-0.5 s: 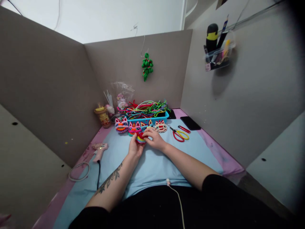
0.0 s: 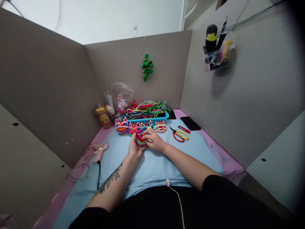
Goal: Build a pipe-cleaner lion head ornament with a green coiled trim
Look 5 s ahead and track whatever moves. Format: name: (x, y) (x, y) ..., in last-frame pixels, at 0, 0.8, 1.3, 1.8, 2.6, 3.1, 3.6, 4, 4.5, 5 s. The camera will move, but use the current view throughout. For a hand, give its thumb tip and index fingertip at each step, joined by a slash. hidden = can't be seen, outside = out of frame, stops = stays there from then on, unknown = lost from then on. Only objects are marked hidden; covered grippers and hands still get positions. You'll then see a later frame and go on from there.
left hand: (136, 133)/(141, 133) (137, 133)/(141, 134) (145, 137)/(142, 135) (146, 137)/(143, 135) (145, 138)/(142, 135) (144, 137)/(141, 134) (136, 137)/(139, 135) (142, 136)/(140, 134) (139, 135)/(138, 135) (142, 134)/(134, 132)
right hand: (145, 140)/(141, 141) (145, 137)/(142, 138) (146, 135)/(145, 134) (146, 134)/(145, 133) (146, 134)/(145, 134) (147, 133)/(144, 134) (149, 133)/(143, 133) (148, 135)/(142, 135) (151, 131)/(145, 130) (145, 140)/(143, 129)

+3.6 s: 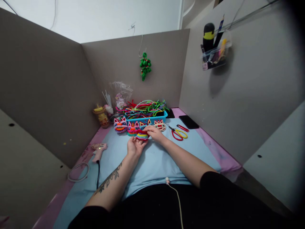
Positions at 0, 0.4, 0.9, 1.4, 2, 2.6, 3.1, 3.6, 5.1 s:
red pipe-cleaner lion head with rainbow stripes: (142, 135) (141, 136) (140, 138) (138, 134) (145, 133) (145, 141) stops
left hand: (135, 136)/(138, 134) (141, 135)/(139, 134) (138, 134)/(137, 134) (140, 133)/(132, 131) (143, 134)/(142, 132) (133, 137)/(134, 133) (138, 141)/(141, 138) (139, 142)/(141, 140) (147, 147)/(144, 134)
right hand: (148, 132)/(142, 133) (147, 134)/(141, 134) (150, 130)/(144, 129) (144, 139)/(142, 128) (144, 140)/(143, 126) (151, 136)/(147, 130) (152, 139)/(150, 138) stops

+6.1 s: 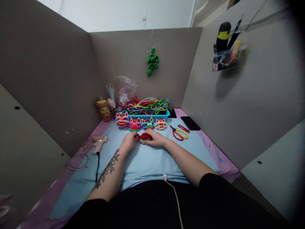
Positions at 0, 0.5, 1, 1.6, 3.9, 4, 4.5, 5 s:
pink hot glue gun: (100, 143) (100, 143) (100, 143) (100, 143) (120, 123) (133, 124) (163, 129) (160, 142)
left hand: (137, 139)/(139, 137) (137, 137)/(140, 137) (136, 138)/(140, 137) (137, 137)/(139, 137) (123, 131)/(119, 128) (134, 133)/(129, 127) (141, 132)/(140, 132) (143, 139)/(145, 136)
right hand: (146, 143)/(142, 135) (146, 143)/(142, 136) (146, 143)/(142, 136) (146, 143)/(142, 136) (141, 145)/(135, 140) (141, 141)/(135, 136) (159, 136)/(159, 135) (159, 147)/(159, 145)

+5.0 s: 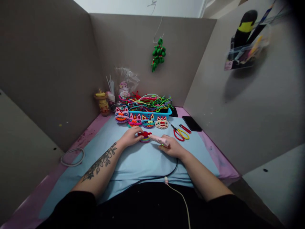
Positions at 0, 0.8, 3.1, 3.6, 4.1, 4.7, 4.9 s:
pink hot glue gun: (161, 141) (157, 143) (163, 136) (163, 136) (163, 136) (144, 126) (105, 122)
left hand: (143, 137)/(145, 134) (143, 133)/(143, 134) (144, 136)/(148, 137) (143, 137)/(148, 137) (142, 135)/(147, 135) (142, 143)/(142, 138) (104, 138)/(103, 137)
right hand: (159, 147)/(159, 145) (158, 146)/(158, 146) (159, 142)/(155, 131) unknown

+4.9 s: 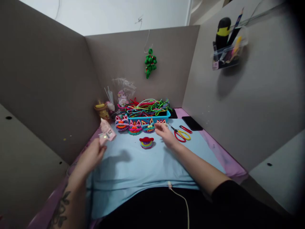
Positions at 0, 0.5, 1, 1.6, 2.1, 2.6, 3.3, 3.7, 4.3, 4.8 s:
pink hot glue gun: (106, 132) (98, 149) stops
left hand: (106, 147)/(105, 147) (114, 145)/(115, 139) (143, 147)/(142, 136) (144, 145)/(145, 142) (145, 145)/(146, 141) (145, 145)/(146, 140) (144, 145)/(144, 141) (144, 145)/(144, 140) (144, 145)/(144, 140) (140, 142)/(142, 139)
right hand: (154, 131)/(153, 126) (156, 137)/(154, 136) (154, 141)/(152, 138) (153, 139)/(151, 139) (150, 139)/(150, 140) (149, 139)/(148, 135) (148, 139)/(147, 132) (148, 140)/(147, 133) (148, 138)/(148, 132) (157, 137)/(155, 136)

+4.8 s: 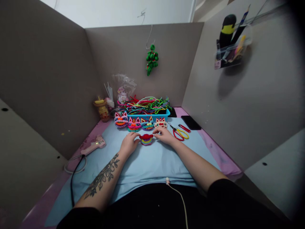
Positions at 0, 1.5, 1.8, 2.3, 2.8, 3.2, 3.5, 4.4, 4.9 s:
left hand: (138, 140)/(140, 136) (139, 141)/(142, 140) (139, 141)/(142, 140) (138, 138)/(140, 137) (139, 139)/(141, 139) (139, 139)/(141, 139) (137, 139)/(140, 136) (125, 132)/(124, 126) (127, 132)/(126, 127)
right hand: (155, 135)/(154, 134) (147, 137)/(146, 139) (147, 137)/(146, 138) (155, 133)/(154, 133) (153, 134)/(152, 135) (154, 134)/(152, 135) (158, 130)/(156, 129) (148, 118)/(147, 118) (147, 117)/(148, 118)

